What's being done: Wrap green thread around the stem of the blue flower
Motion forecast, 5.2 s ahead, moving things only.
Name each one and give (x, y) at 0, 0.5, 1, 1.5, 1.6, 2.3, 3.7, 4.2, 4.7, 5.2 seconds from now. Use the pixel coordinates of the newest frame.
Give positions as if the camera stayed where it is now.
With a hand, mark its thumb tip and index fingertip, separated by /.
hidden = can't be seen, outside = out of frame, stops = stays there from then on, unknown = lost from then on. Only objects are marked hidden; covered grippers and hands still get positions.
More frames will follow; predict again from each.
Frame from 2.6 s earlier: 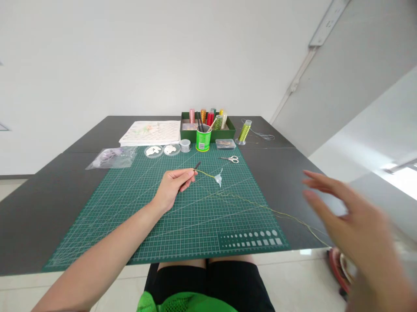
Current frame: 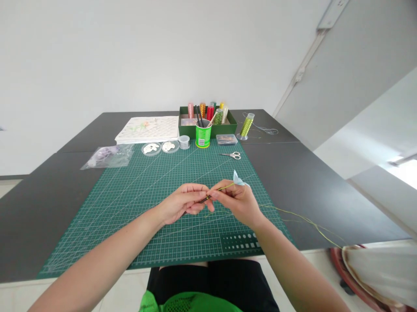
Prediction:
blue flower on a dark stick stem: (220, 189) (213, 176) (213, 175) (214, 177) (215, 179) (211, 174) (174, 143) (191, 154) (197, 159) (205, 167)
long green thread: (283, 211) (287, 210) (291, 209) (290, 208) (289, 207) (286, 209) (289, 225) (305, 203) (294, 201) (295, 201)
left hand: (211, 195)/(210, 201) (207, 183)/(210, 192) (207, 183)/(211, 187) (209, 186)/(212, 189) (209, 187)/(212, 191) (206, 183)/(208, 187) (175, 157)/(178, 156) (190, 166)/(194, 166) (195, 169)/(200, 176) (198, 177)/(206, 175)
right hand: (209, 192)/(210, 202) (214, 183)/(208, 180) (233, 173)/(235, 169) (241, 171)/(238, 174) (241, 169)/(237, 174) (221, 177)/(221, 183) (276, 184)/(292, 203) (291, 161)/(285, 161) (203, 173)/(201, 178) (216, 186)/(213, 193)

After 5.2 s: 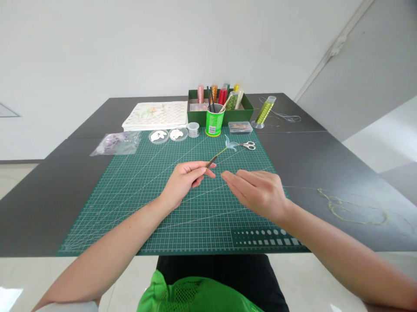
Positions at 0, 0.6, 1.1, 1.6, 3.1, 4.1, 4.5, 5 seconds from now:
blue flower on a dark stick stem: (216, 157) (224, 167) (236, 187) (235, 180) (242, 191) (224, 160) (228, 169) (241, 189)
long green thread: (329, 202) (329, 202) (290, 182) hidden (374, 208) (332, 202) (337, 204) (297, 185)
left hand: (209, 168)/(217, 166) (214, 174)/(216, 169) (219, 190)/(214, 186) (217, 185)/(211, 187) (226, 194)/(225, 194) (213, 172)/(217, 171) (217, 178)/(221, 179) (223, 194)/(226, 199)
right hand: (229, 178)/(225, 186) (230, 191)/(234, 200) (221, 164)/(223, 169) unknown

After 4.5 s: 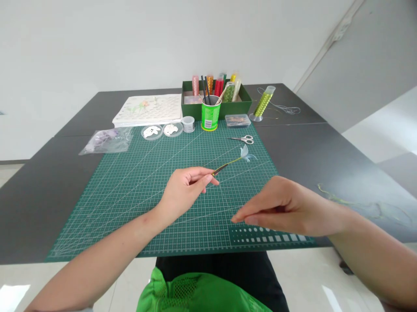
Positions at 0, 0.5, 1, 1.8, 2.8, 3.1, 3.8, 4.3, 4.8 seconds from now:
blue flower on a dark stick stem: (224, 166) (238, 187) (240, 188) (221, 162) (229, 168) (230, 170) (228, 166) (230, 167) (226, 160)
long green thread: (342, 202) (300, 183) (321, 192) (347, 204) (340, 202) (341, 203) (336, 203) stops
left hand: (213, 176)/(218, 177) (219, 193)/(223, 197) (223, 195)/(219, 199) (206, 171)/(213, 171) (212, 177)/(218, 183) (215, 179)/(221, 179) (215, 177)/(214, 176) (216, 179)/(219, 176) (210, 174)/(218, 171)
right hand: (245, 223)/(231, 226) (227, 164)/(212, 166) (226, 170)/(215, 169) (232, 154)/(230, 162) (228, 183)/(212, 160) (212, 187)/(207, 173) (219, 173)/(216, 174) (220, 174)/(215, 174) (227, 171)/(216, 168)

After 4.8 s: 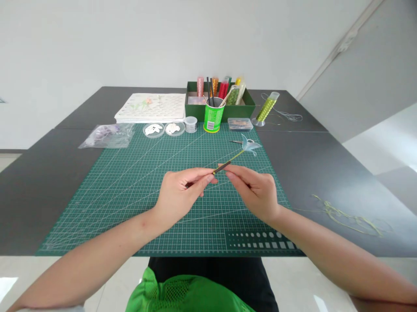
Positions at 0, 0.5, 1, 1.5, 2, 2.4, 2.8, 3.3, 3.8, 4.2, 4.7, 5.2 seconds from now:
blue flower on a dark stick stem: (227, 163) (227, 163) (229, 176) (243, 202) (240, 187) (227, 165) (220, 159) (226, 189) (242, 203) (235, 179) (198, 137) (171, 118)
long green thread: (337, 213) (337, 212) (331, 210) (229, 180) (342, 212) (340, 210) (333, 208) hidden hidden hidden (220, 148) (324, 161)
left hand: (211, 176)/(218, 173) (213, 175)/(218, 178) (214, 183)/(215, 182) (225, 204)/(224, 202) (219, 193)/(220, 191) (209, 176)/(213, 170) (205, 170)/(209, 168) (216, 191)/(217, 190) (220, 203)/(223, 203) (213, 186)/(220, 180) (189, 153)/(191, 150) (170, 137)/(172, 134)
right hand: (227, 174)/(216, 170) (226, 182)/(216, 183) (230, 188)/(219, 190) (236, 166)/(227, 165) (227, 174)/(220, 174) (230, 188)/(222, 188) (233, 207)/(222, 210) (248, 196)/(227, 192) (243, 175)/(223, 175) (239, 177)/(221, 182) (254, 142)/(255, 144) (336, 135)/(332, 156)

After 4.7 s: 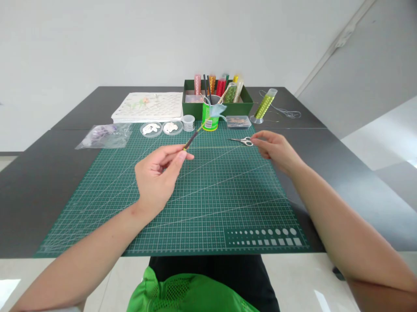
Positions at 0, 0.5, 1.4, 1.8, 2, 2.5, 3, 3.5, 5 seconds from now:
blue flower on a dark stick stem: (195, 135) (166, 116) (218, 156) (220, 161) (225, 177) (238, 200) (227, 179) (224, 193) (220, 160)
long green thread: (218, 146) (322, 157) (327, 163) (326, 163) (327, 163) (330, 163) (326, 161) (330, 161) (330, 162)
left hand: (185, 152)/(187, 148) (166, 135)/(168, 133) (203, 169)/(208, 167) (206, 172)/(206, 170) (212, 182)/(211, 183) (221, 200)/(218, 201) (212, 186)/(214, 188) (219, 194)/(215, 198) (205, 171)/(207, 168)
right hand: (252, 139)/(253, 141) (334, 131)/(331, 152) (218, 181)/(207, 178) (223, 188)/(215, 190) (228, 183)/(223, 185) (231, 183)/(230, 183) (228, 209)/(227, 211) (230, 192)/(229, 191) (223, 187)/(215, 189)

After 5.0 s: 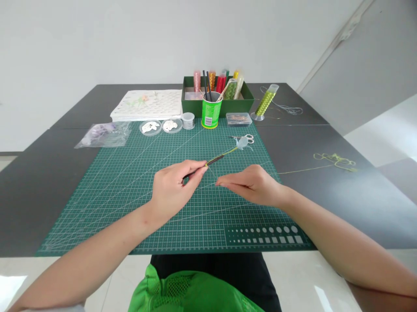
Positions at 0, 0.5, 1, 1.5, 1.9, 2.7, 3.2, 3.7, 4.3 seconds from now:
blue flower on a dark stick stem: (220, 158) (221, 162) (221, 173) (237, 197) (242, 203) (223, 161) (216, 154) (219, 167) (237, 199)
left hand: (204, 169)/(207, 166) (206, 171)/(208, 169) (208, 179)/(209, 179) (223, 197)/(218, 198) (224, 205)/(223, 203) (207, 172)/(210, 163) (202, 166)/(204, 156) (207, 175)/(207, 175) (222, 197)/(217, 200)
right hand: (223, 186)/(215, 187) (226, 192)/(224, 196) (233, 185)/(228, 185) (233, 172)/(230, 175) (228, 174)/(229, 176) (220, 180)/(217, 184) (222, 192)/(217, 192) (228, 189)/(224, 189) (231, 177)/(228, 179)

